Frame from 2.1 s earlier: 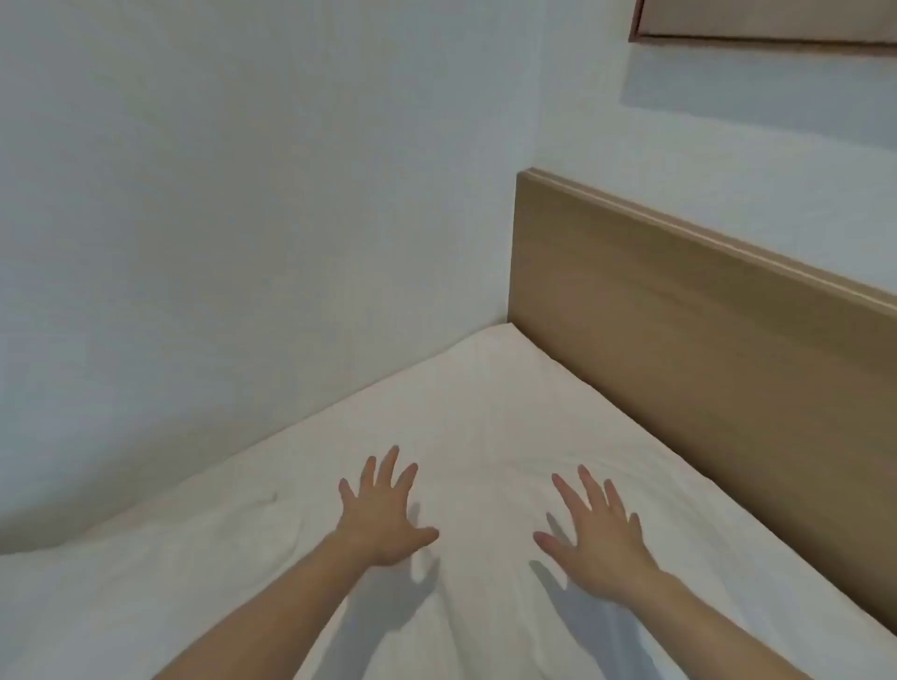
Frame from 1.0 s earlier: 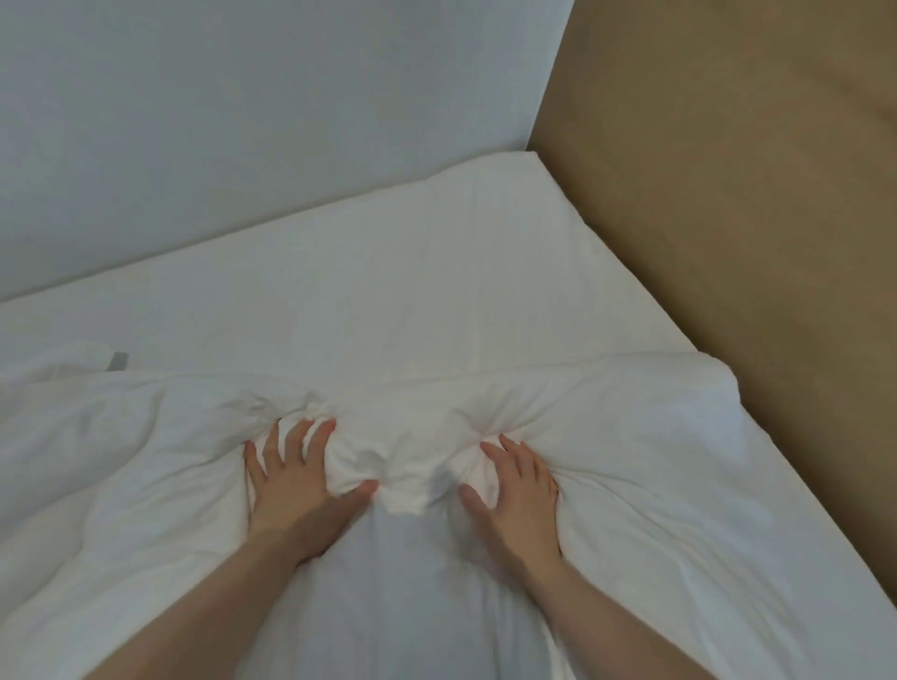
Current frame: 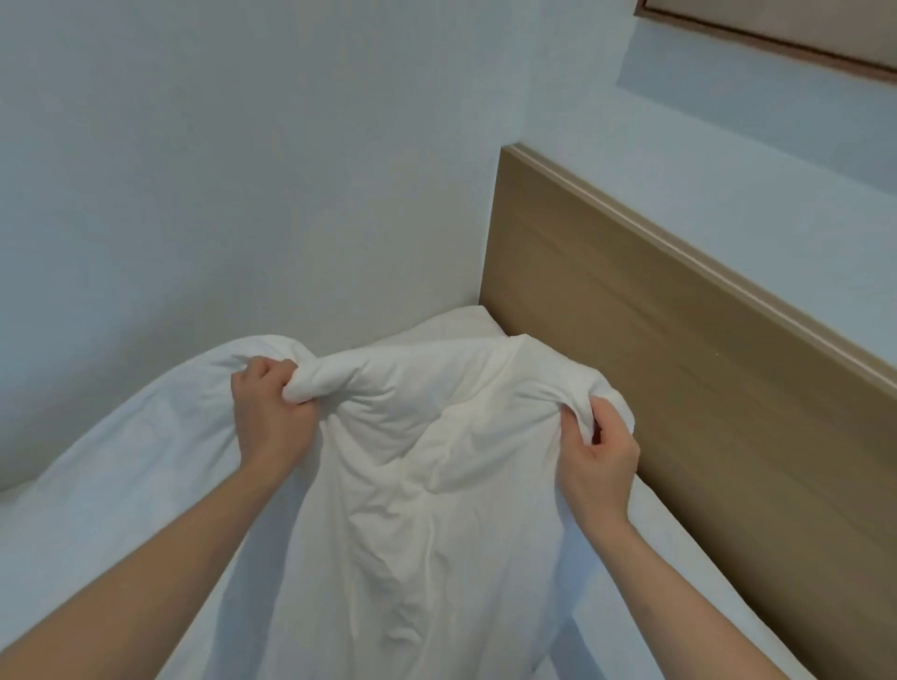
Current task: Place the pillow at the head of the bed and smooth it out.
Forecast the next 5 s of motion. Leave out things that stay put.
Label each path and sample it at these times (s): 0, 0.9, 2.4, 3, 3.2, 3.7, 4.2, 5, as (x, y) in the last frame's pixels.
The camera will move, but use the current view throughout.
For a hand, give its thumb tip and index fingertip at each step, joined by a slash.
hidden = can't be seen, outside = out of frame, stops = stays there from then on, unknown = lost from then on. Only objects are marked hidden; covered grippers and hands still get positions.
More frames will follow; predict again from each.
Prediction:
white duvet: (406, 505) (423, 456) (419, 450) (415, 451) (424, 416) (431, 483) stops
left hand: (304, 395)/(300, 399) (405, 432)/(371, 408) (396, 427)/(369, 410) (394, 430)/(368, 413) (395, 427)/(369, 411) stops
right hand: (570, 410)/(590, 444) (464, 432)/(488, 409) (474, 374)/(486, 355) (461, 382)/(459, 376) (490, 321)/(477, 313) (473, 379)/(484, 359) (495, 466)/(503, 452) (497, 473)/(504, 453)

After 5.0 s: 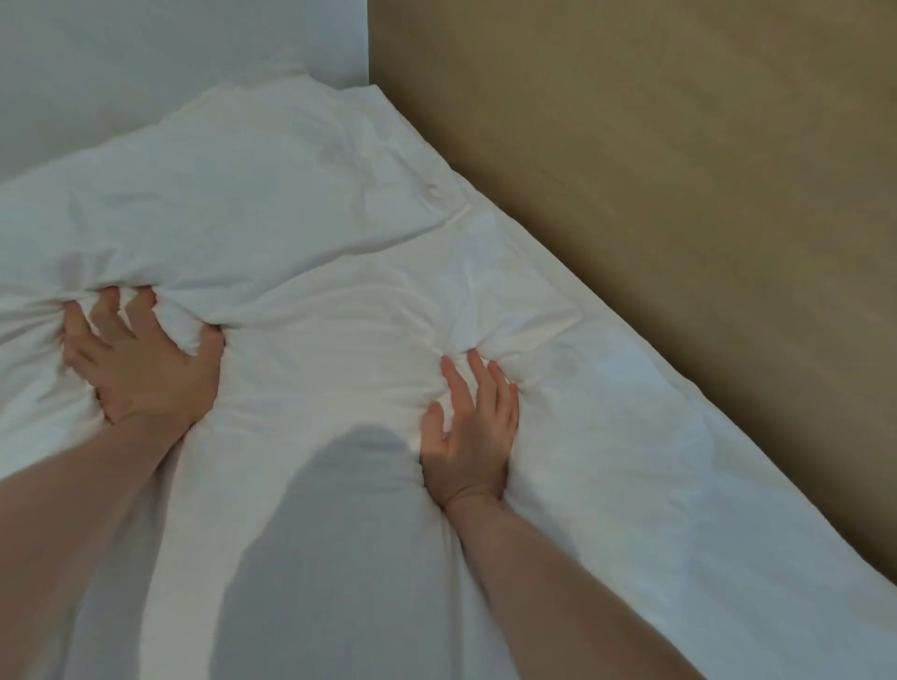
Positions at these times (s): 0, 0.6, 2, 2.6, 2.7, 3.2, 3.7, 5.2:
white duvet: (322, 421) (322, 421) outside outside (439, 664) (312, 491) stops
left hand: (214, 329)/(147, 305) outside unknown
right hand: (437, 402)/(446, 360) outside/(759, 670) unknown

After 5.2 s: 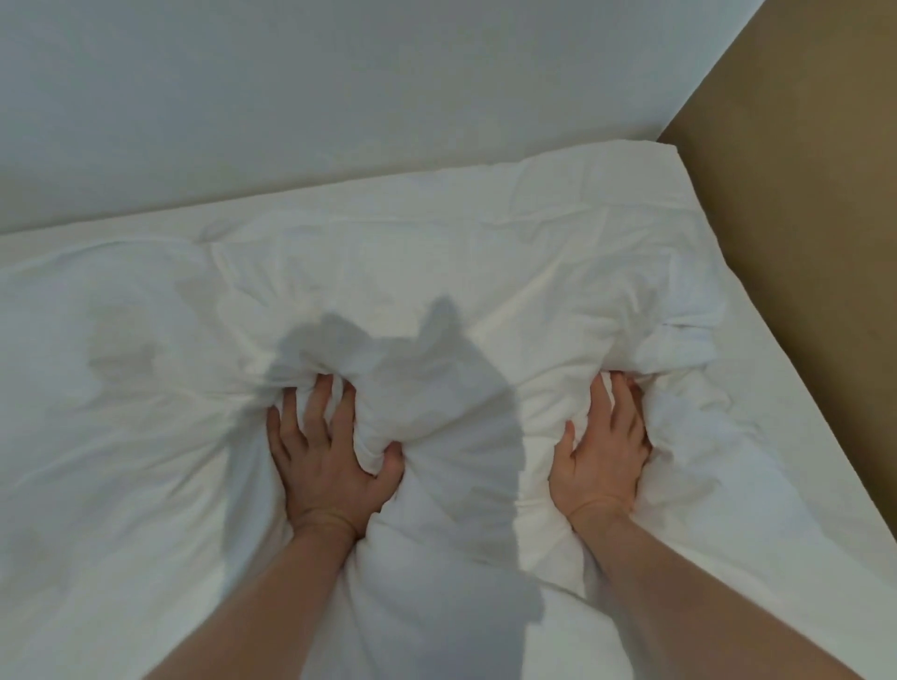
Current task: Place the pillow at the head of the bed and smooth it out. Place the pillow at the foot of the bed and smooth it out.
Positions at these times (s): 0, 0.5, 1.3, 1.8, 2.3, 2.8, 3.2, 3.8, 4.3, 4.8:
white duvet: (421, 477) (421, 477) (421, 477) (308, 574) outside outside outside outside outside hidden
left hand: (389, 444)/(343, 384) (403, 455)/(355, 390) outside outside unknown
right hand: (568, 423)/(596, 376) (572, 526)/(600, 473) outside outside outside outside unknown

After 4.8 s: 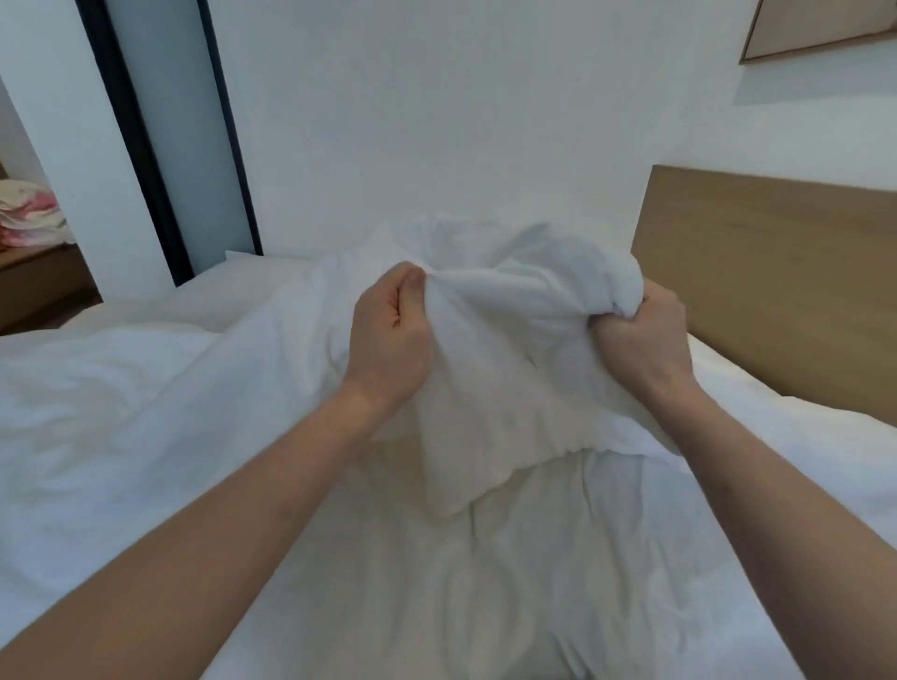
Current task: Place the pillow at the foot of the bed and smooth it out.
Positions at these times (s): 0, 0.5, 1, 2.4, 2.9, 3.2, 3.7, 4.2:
white duvet: (435, 365) (347, 467) (302, 469) (321, 432) (417, 457) (450, 427) (462, 481) (452, 491)
left hand: (413, 277)/(417, 315) (221, 552)/(207, 482) (42, 662)/(71, 593) (17, 524)/(78, 454) (309, 626)/(340, 545) (354, 531)/(350, 416) (460, 564)/(449, 585) (398, 652)/(376, 641)
right hand: (607, 316)/(599, 322) (430, 461)/(435, 364) (388, 542)/(377, 463) (485, 457)/(468, 463) (485, 561)/(466, 560) (625, 373)/(622, 372) (593, 486)/(603, 503) (566, 523)/(576, 529)

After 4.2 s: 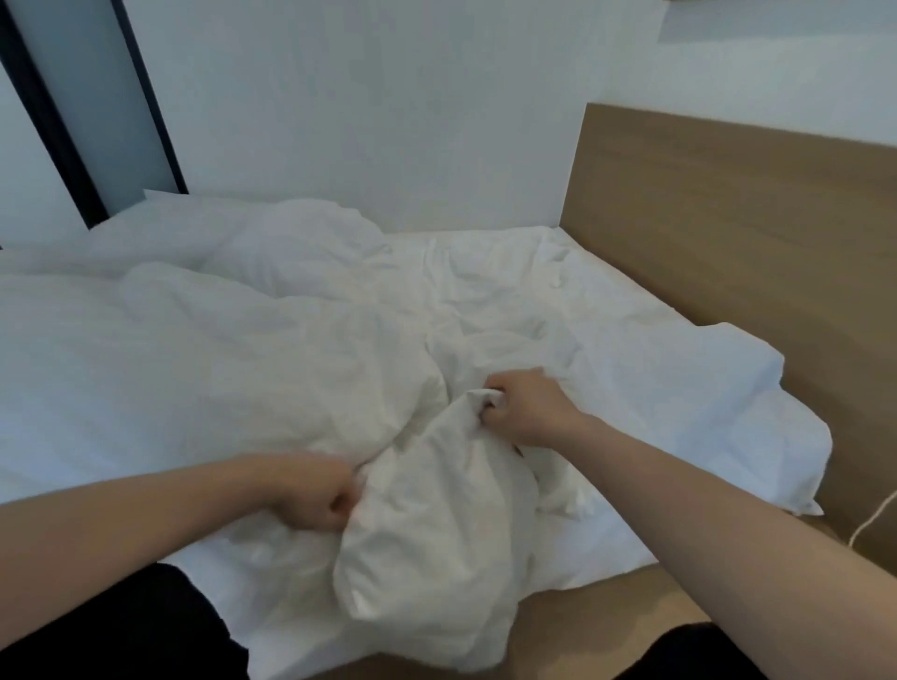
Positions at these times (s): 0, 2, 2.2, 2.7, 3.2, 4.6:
white duvet: (392, 393) (222, 415) (222, 415) (414, 386) (457, 377) (443, 398)
left hand: (351, 520)/(332, 515) outside (179, 364)/(194, 357) (487, 497)/(484, 444) (562, 439)/(532, 390) (456, 371)/(462, 366)
right hand: (487, 407)/(495, 412) (255, 463)/(258, 430) (365, 411)/(375, 369) (502, 442)/(530, 409) (677, 408)/(746, 432) (626, 376)/(657, 378)

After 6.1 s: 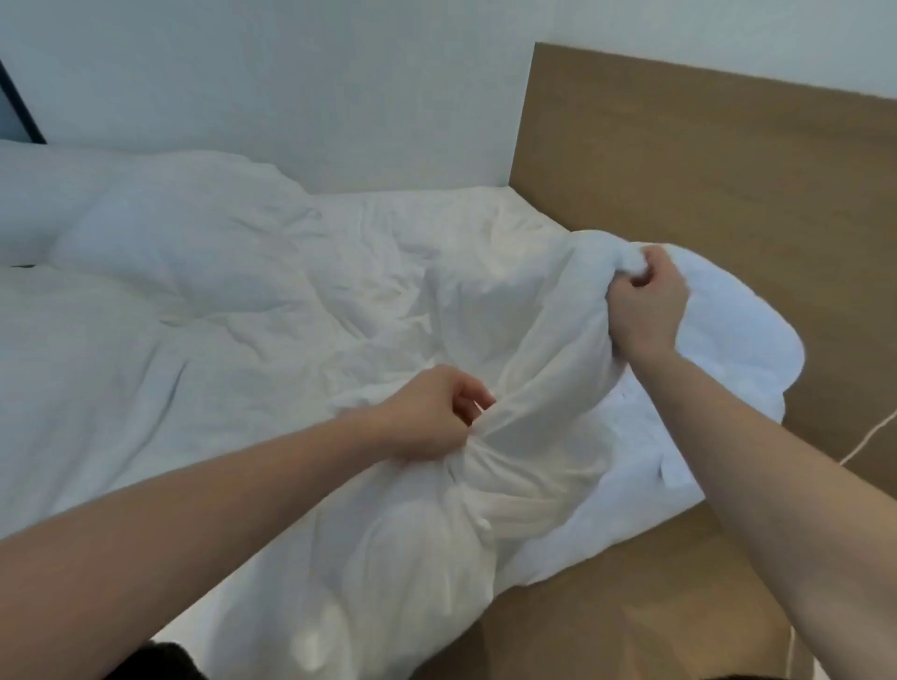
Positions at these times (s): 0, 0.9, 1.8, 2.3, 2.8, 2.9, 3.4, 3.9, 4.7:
white duvet: (392, 379) (363, 326) (433, 242) (460, 247) (463, 261) (462, 259) (459, 213) (471, 210) (461, 245)
left hand: (470, 446)/(495, 433) (344, 244)/(322, 220) (415, 235)/(401, 229) (450, 223)/(426, 210) (441, 238)/(424, 230) (441, 238)/(424, 230) (438, 174)/(436, 175) (458, 179)/(444, 166) (438, 232)/(424, 222)
right hand: (627, 279)/(622, 282) (437, 258)/(458, 232) (505, 226)/(507, 217) (486, 240)/(503, 235) (487, 252)/(502, 249) (488, 251)/(501, 250) (509, 211)/(512, 199) (501, 197)/(518, 190) (490, 247)/(505, 239)

